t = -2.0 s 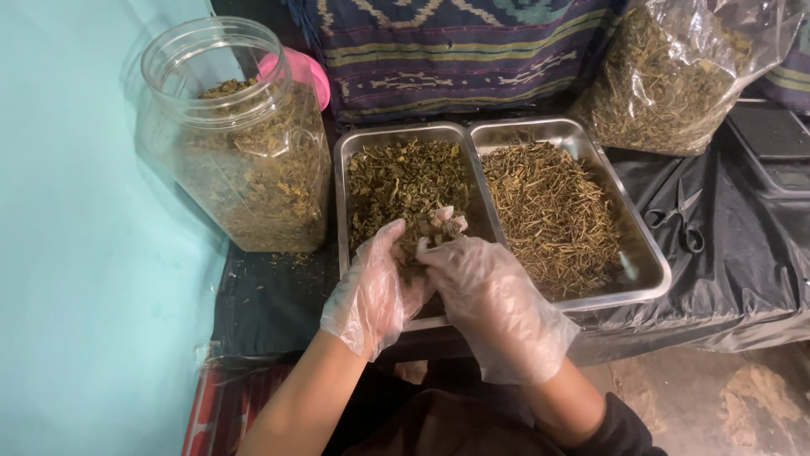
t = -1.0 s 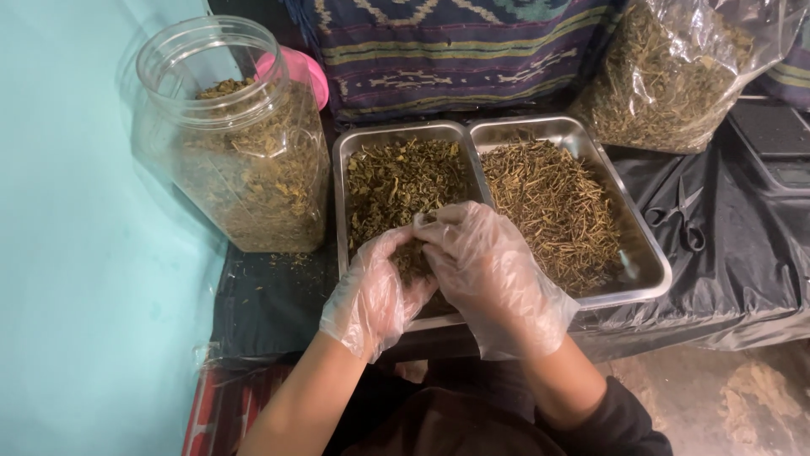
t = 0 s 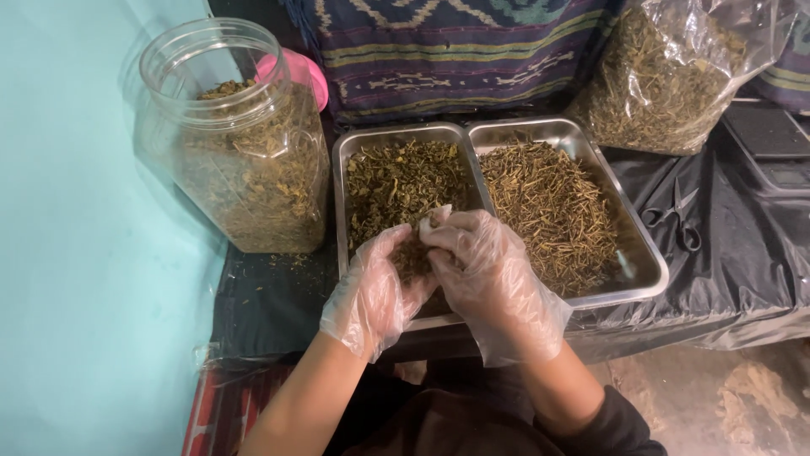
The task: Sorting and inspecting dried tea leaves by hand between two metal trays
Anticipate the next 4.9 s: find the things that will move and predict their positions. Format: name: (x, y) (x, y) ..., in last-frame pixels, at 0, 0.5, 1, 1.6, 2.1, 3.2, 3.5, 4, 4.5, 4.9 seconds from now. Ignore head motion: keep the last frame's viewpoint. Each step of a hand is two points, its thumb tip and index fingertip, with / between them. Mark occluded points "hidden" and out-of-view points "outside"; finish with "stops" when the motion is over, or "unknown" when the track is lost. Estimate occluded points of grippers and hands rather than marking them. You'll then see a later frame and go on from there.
left hand: (413, 205)/(431, 214) (395, 221)/(422, 223) (401, 213)/(427, 231) (398, 211)/(415, 224) (406, 222)/(426, 211) outside outside/(230, 14) outside/(261, 5) (285, 110)/(284, 102) (316, 56)/(331, 79)
right hand: (431, 249)/(428, 244) (416, 249)/(422, 262) (457, 222)/(452, 195) (450, 245)/(423, 233) (413, 252)/(406, 248) (452, 269)/(448, 250) (453, 269)/(450, 251) (454, 272)/(450, 261) (452, 274)/(447, 265) (454, 265)/(448, 251)

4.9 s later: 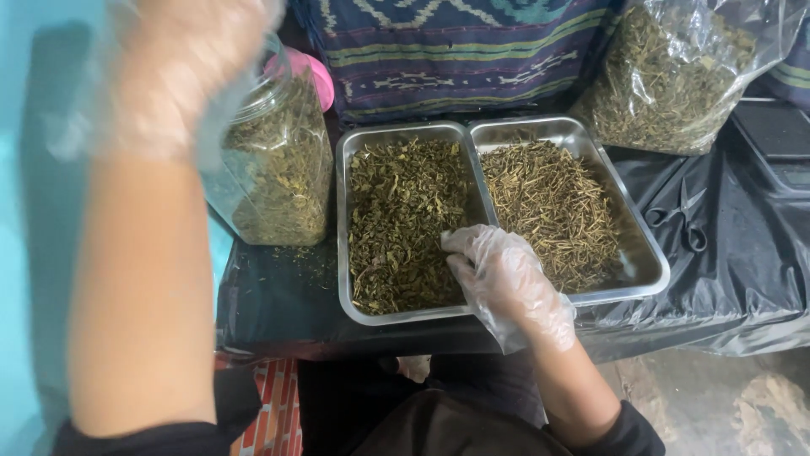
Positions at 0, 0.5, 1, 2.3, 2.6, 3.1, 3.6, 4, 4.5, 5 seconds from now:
handful of dried tea leaves: hidden hidden (410, 187) (411, 194) (412, 196) (409, 197) stops
left hand: (306, 53)/(321, 75) (447, 293)/(449, 180) (424, 208)/(427, 178) (411, 149)/(437, 168) (389, 167)/(400, 171) (405, 156)/(418, 164) (426, 152)/(426, 155) (419, 172)/(437, 172) (388, 155)/(396, 164) (390, 141)/(414, 166)
right hand: (447, 259)/(442, 246) (460, 252)/(449, 226) (443, 262)/(446, 239) (454, 258)/(443, 240) (443, 190)/(432, 183) (441, 160)/(434, 161) (443, 162)/(426, 153) (511, 161)/(510, 163) (413, 207)/(411, 181) (442, 193)/(423, 187)

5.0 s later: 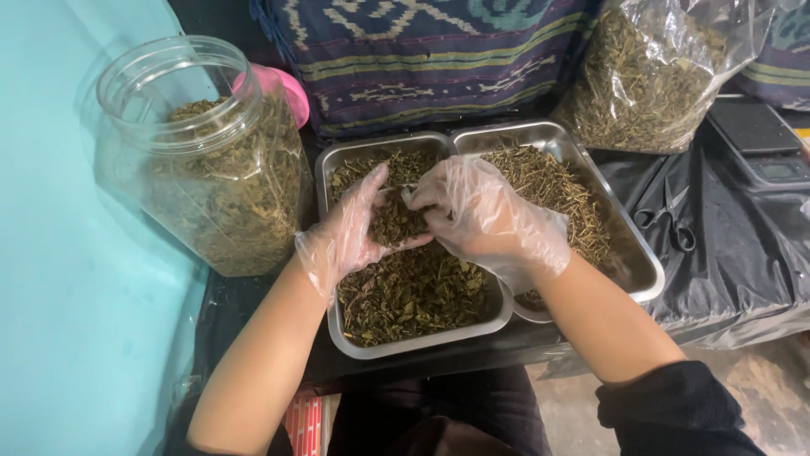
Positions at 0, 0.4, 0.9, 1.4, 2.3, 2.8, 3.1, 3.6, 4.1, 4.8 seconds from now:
left hand: (379, 161)/(404, 184) (376, 164)/(413, 194) (382, 166)/(413, 197) (390, 156)/(425, 194) (372, 173)/(383, 190) (383, 164)/(388, 184) (392, 162)/(383, 180) (391, 164)/(384, 184) (397, 160)/(391, 183) (391, 168)/(384, 182)
right hand: (438, 215)/(418, 211) (420, 227)/(410, 219) (402, 224)/(399, 214) (417, 205)/(406, 207) (484, 170)/(474, 169) (435, 217)/(423, 208) (452, 195)/(440, 192) (425, 218)/(420, 210) (433, 186)/(428, 196) (427, 215)/(422, 215)

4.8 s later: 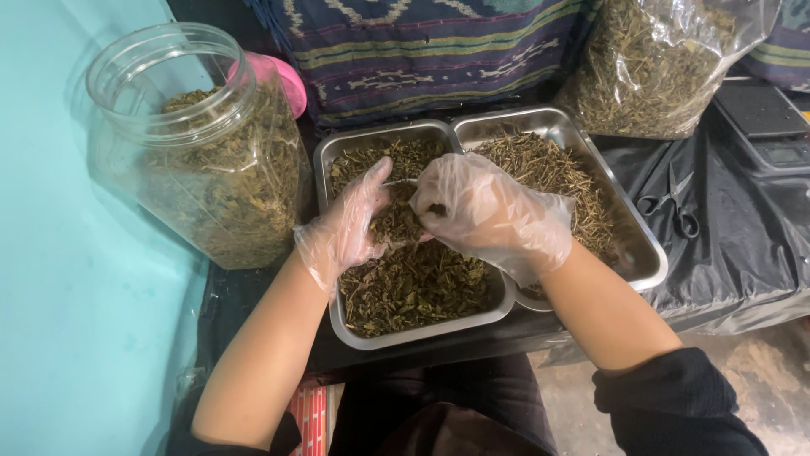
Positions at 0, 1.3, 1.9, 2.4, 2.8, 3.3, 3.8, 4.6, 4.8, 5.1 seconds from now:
left hand: (388, 159)/(382, 174) (388, 156)/(384, 174) (383, 153)/(433, 179) (384, 153)/(385, 177) (388, 156)/(383, 174) (387, 157)/(390, 177) (407, 150)/(413, 165) (378, 162)/(420, 186) (380, 157)/(420, 187) (383, 163)/(398, 186)
right hand: (426, 207)/(420, 207) (442, 206)/(433, 212) (475, 173)/(461, 180) (432, 187)/(427, 196) (434, 184)/(436, 194) (462, 176)/(470, 188) (462, 174)/(460, 191) (413, 216)/(402, 225) (421, 201)/(408, 212) (432, 176)/(420, 191)

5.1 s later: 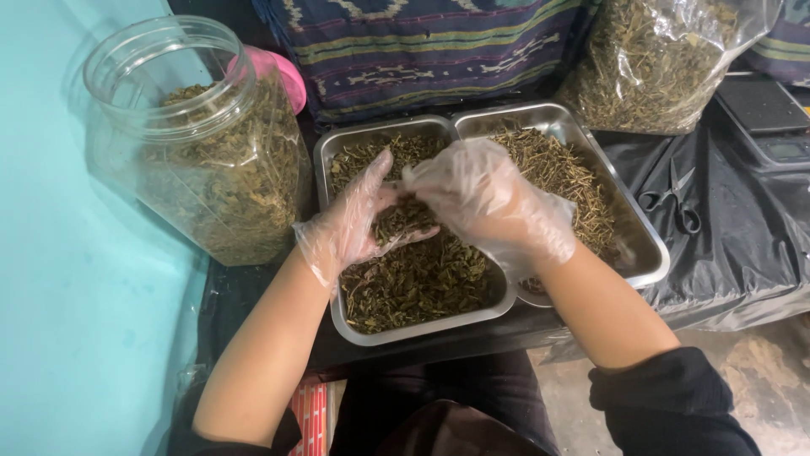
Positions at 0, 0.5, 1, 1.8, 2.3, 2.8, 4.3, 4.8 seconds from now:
left hand: (383, 157)/(399, 180) (421, 201)/(441, 187) (404, 194)/(427, 182) (418, 178)/(432, 180) (409, 182)/(431, 186) (402, 183)/(410, 187) (405, 179)/(435, 181) (388, 159)/(405, 173)
right hand: (433, 169)/(421, 184) (454, 171)/(481, 149) (435, 197)/(425, 185) (451, 207)/(432, 210) (448, 199)/(445, 193) (453, 205)/(439, 191) (461, 169)/(439, 175) (402, 224)/(396, 216)

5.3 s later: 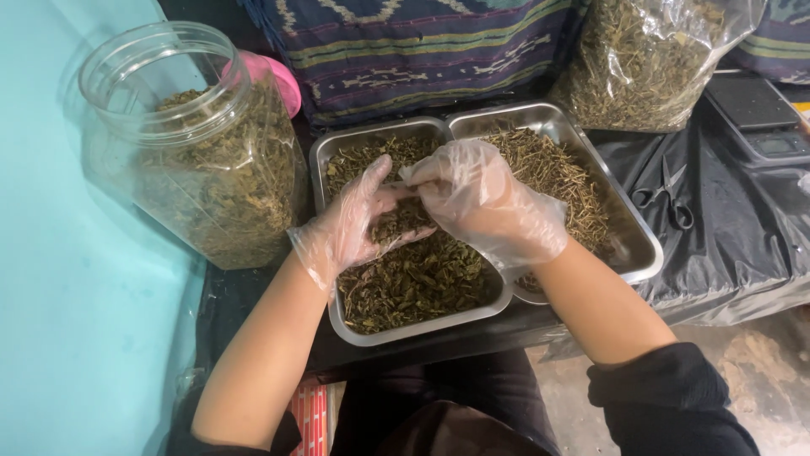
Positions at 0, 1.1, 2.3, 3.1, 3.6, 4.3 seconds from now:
left hand: (389, 154)/(397, 175) (387, 142)/(417, 179) (371, 156)/(417, 185) (372, 156)/(416, 189) (366, 155)/(404, 185) (377, 154)/(426, 185)
right hand: (429, 186)/(409, 190) (433, 199)/(423, 187) (403, 223)/(397, 218) (414, 190)/(413, 199) (424, 194)/(417, 195) (409, 239)/(403, 236)

